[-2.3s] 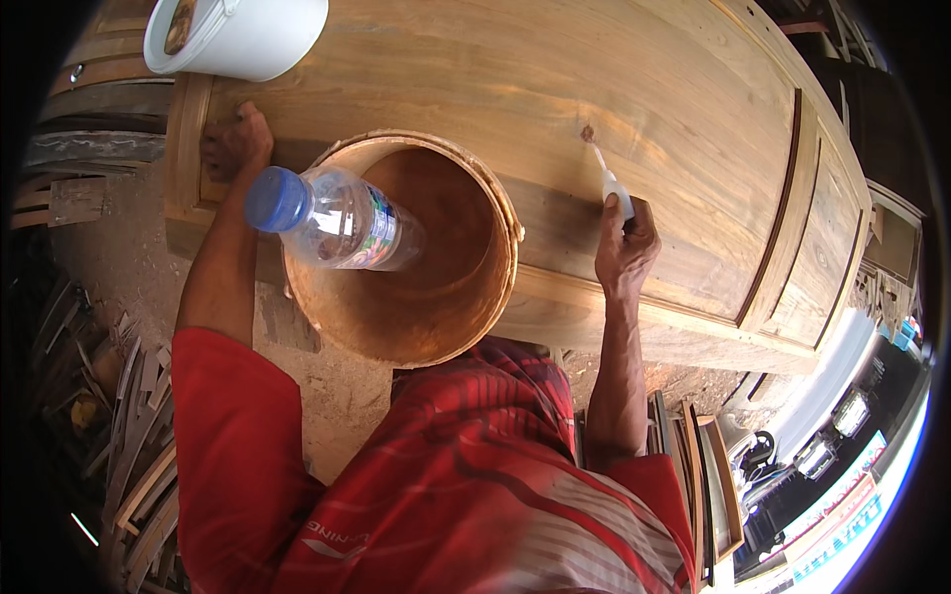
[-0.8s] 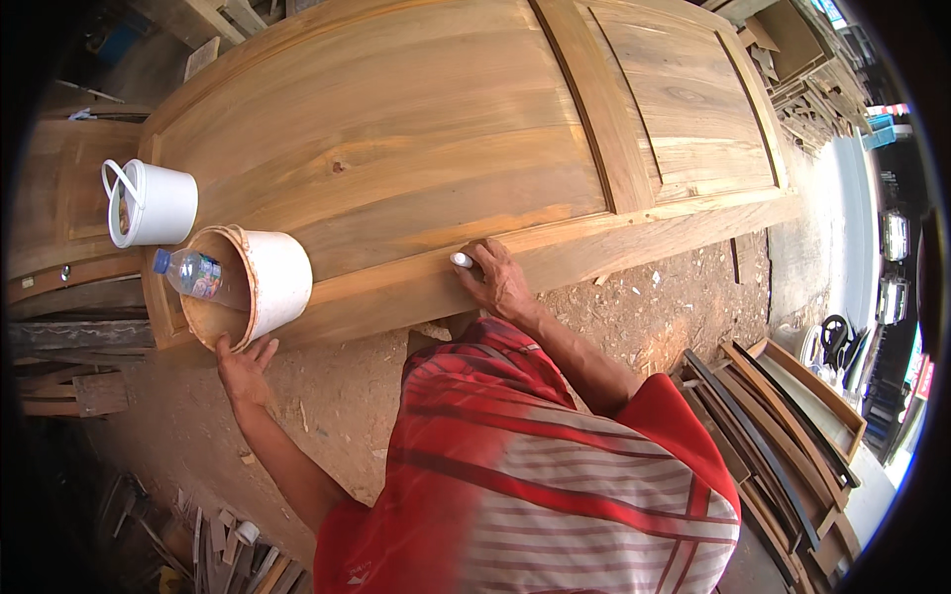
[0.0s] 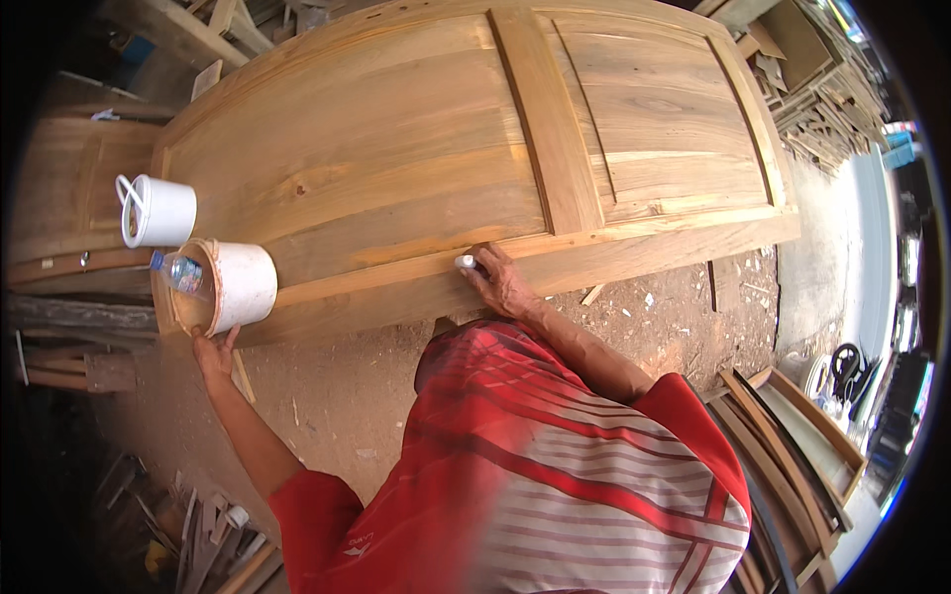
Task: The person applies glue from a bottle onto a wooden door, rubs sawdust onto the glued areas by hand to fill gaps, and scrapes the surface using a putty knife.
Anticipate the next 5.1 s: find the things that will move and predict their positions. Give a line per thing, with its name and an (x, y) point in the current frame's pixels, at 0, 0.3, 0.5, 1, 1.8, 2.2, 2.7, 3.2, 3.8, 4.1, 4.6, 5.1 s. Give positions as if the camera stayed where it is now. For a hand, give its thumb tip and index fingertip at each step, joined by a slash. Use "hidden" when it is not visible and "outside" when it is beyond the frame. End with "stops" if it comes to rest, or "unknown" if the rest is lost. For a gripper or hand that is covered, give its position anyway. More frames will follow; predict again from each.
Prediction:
small white glue bottle: (467, 263) (523, 241) (522, 239) (528, 238) (520, 235) (543, 235) (622, 246) (629, 242) stops
stained white bucket of sawdust: (223, 287) (223, 283) (219, 283) (221, 282) (243, 255) (349, 190) (491, 135) (512, 126) (510, 134) stops
clear plastic water bottle with blue cap: (183, 273) (184, 274) (181, 273) (187, 275) (230, 242) (322, 172) (490, 111) (509, 97) (490, 113) (508, 132) (496, 139) (487, 126)
left hand: (196, 321)/(209, 312) (202, 325)/(211, 314) (201, 325)/(209, 313) (204, 323)/(212, 308) (220, 294)/(219, 279) (308, 233)/(310, 215) (460, 168)/(449, 149) (487, 110)/(426, 82) (481, 117)/(442, 77) (508, 160)/(476, 108) (473, 142)/(438, 103) (515, 100)/(447, 66)
right hand: (468, 272)/(470, 261) (527, 250)/(525, 236) (523, 248)/(522, 234) (527, 245)/(530, 233) (519, 245)/(527, 233) (536, 244)/(543, 232) (607, 256)/(612, 243) (638, 246)/(637, 226) (525, 129)/(516, 118) (487, 143)/(489, 146) (469, 139)/(470, 137) (581, 96)/(577, 93)

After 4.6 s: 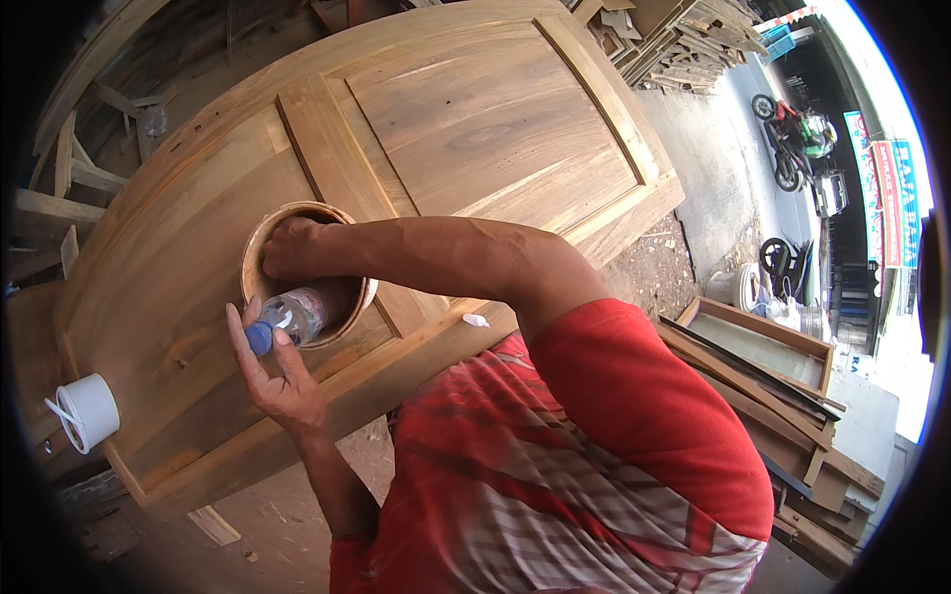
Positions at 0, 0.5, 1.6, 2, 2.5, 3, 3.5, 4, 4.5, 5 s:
clear plastic water bottle with blue cap: (294, 316) (282, 301) stops
left hand: (275, 332)/(231, 305) (275, 321)/(202, 329) (427, 146)/(412, 135) (427, 146)/(412, 135) (426, 147)/(410, 135) (426, 147)/(410, 136) (447, 141)/(430, 120) (457, 132)/(441, 108) stops
right hand: (290, 274)/(292, 268) (364, 217)/(362, 211) (454, 109)/(454, 107) (471, 117)/(464, 111) (467, 117)/(450, 107) (464, 126)/(451, 112) stops

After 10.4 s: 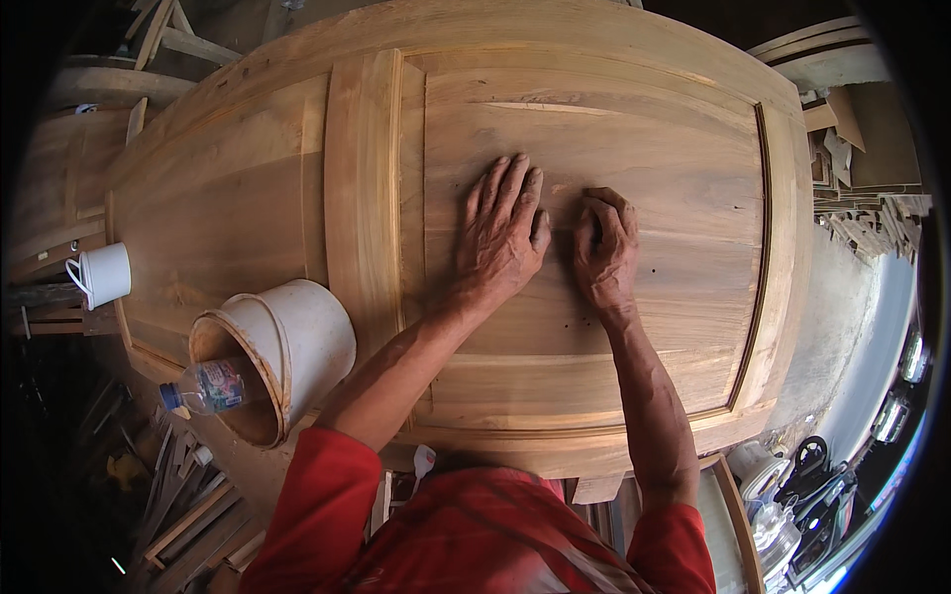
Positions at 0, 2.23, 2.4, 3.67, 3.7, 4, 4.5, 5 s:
small white glue bottle: (423, 460) (462, 432) (458, 413) (608, 289) (619, 285) (632, 252) (632, 233) (607, 218)
left hand: (540, 217)/(535, 171) (369, 437)/(358, 422) (358, 426)/(345, 413) (357, 438)/(336, 427) (359, 437)/(337, 427) (363, 436)/(344, 432) (354, 441)/(335, 433) (354, 440)/(336, 433)
right hand: (584, 217)/(587, 201) (471, 410)/(472, 389) (469, 388)/(469, 366) (632, 279)/(620, 264) (640, 273)/(628, 258) (647, 243)/(636, 225) (643, 219)/(637, 223) (623, 202)/(618, 216)

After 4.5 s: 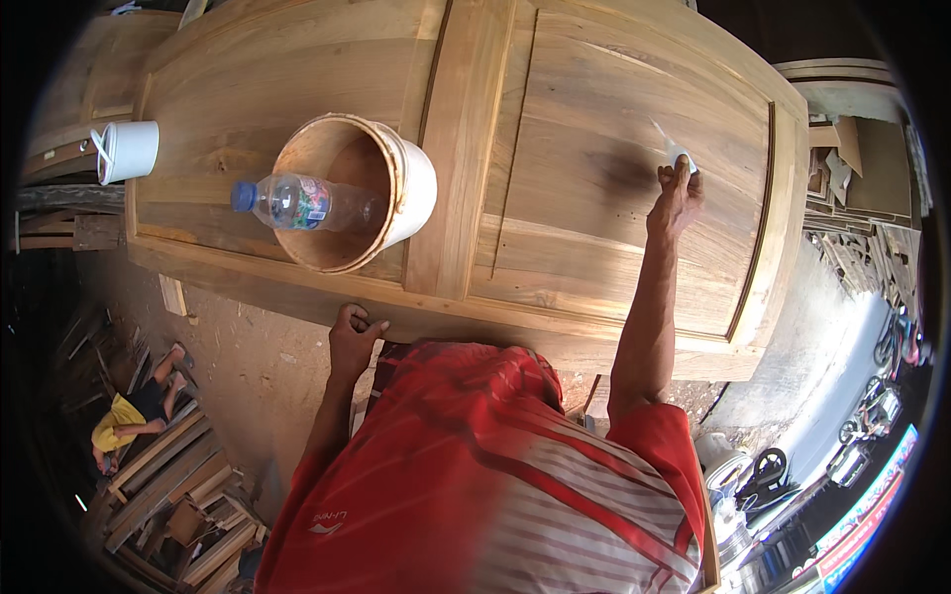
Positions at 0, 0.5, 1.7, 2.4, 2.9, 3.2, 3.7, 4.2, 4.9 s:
small white glue bottle: (679, 157) (664, 141) (661, 139) (661, 140) (661, 140) (662, 141) (660, 140) (640, 182) (526, 263)
left hand: (384, 325)/(364, 316) (384, 325)/(365, 317) (384, 326)/(365, 321) (384, 325)/(365, 321) (384, 326)/(364, 321) (383, 326)/(364, 321) (384, 326)/(364, 322) (387, 320)/(368, 314) (268, 223)/(232, 206)
right hand: (684, 156)/(676, 161) (671, 140)/(663, 152) (666, 138)/(660, 160) (671, 138)/(659, 158) (670, 140)/(659, 157) (670, 139)/(660, 156) (669, 140)/(658, 160) (631, 185)/(635, 177) (504, 250)/(522, 236)

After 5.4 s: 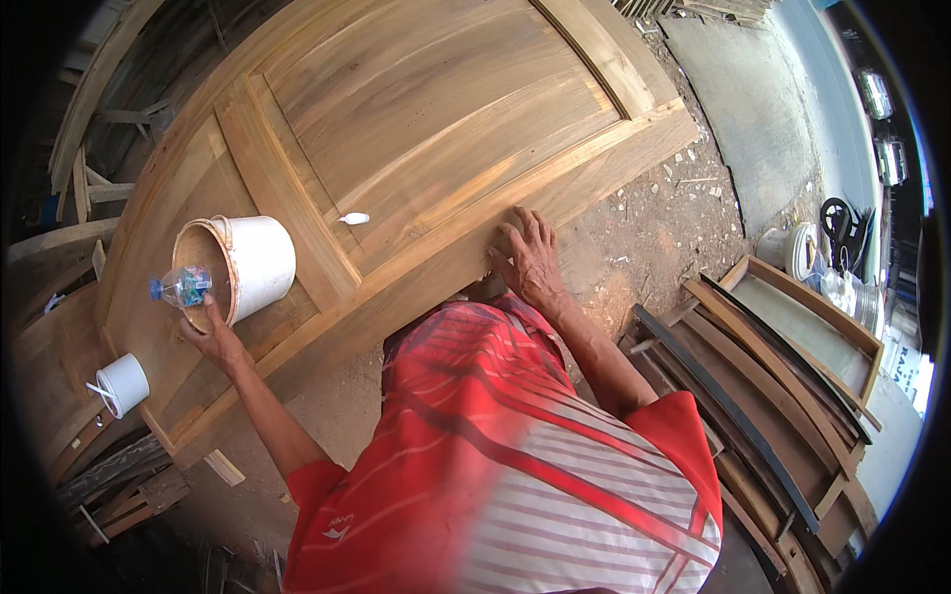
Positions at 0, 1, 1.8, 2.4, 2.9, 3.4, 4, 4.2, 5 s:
stained white bucket of sawdust: (235, 272) (270, 361) (498, 218) (489, 172) (497, 163) (496, 170) (518, 102) stops
clear plastic water bottle with blue cap: (189, 287) (219, 385) (479, 207) (461, 147) (463, 151) (458, 170) (482, 99) stops
left hand: (205, 295)/(185, 307) (252, 418)/(248, 398) (471, 286)/(441, 264) (465, 236)/(441, 234) (489, 249)/(460, 250) (489, 274)/(466, 270) (575, 138)/(563, 183) (588, 97)/(579, 113) (475, 113)/(458, 168)
right hand: (492, 257)/(497, 222) (586, 244)/(596, 209) (641, 168)/(652, 136) (656, 158)/(649, 129) (657, 119)/(641, 96) (667, 115)/(647, 105) outside outside outside

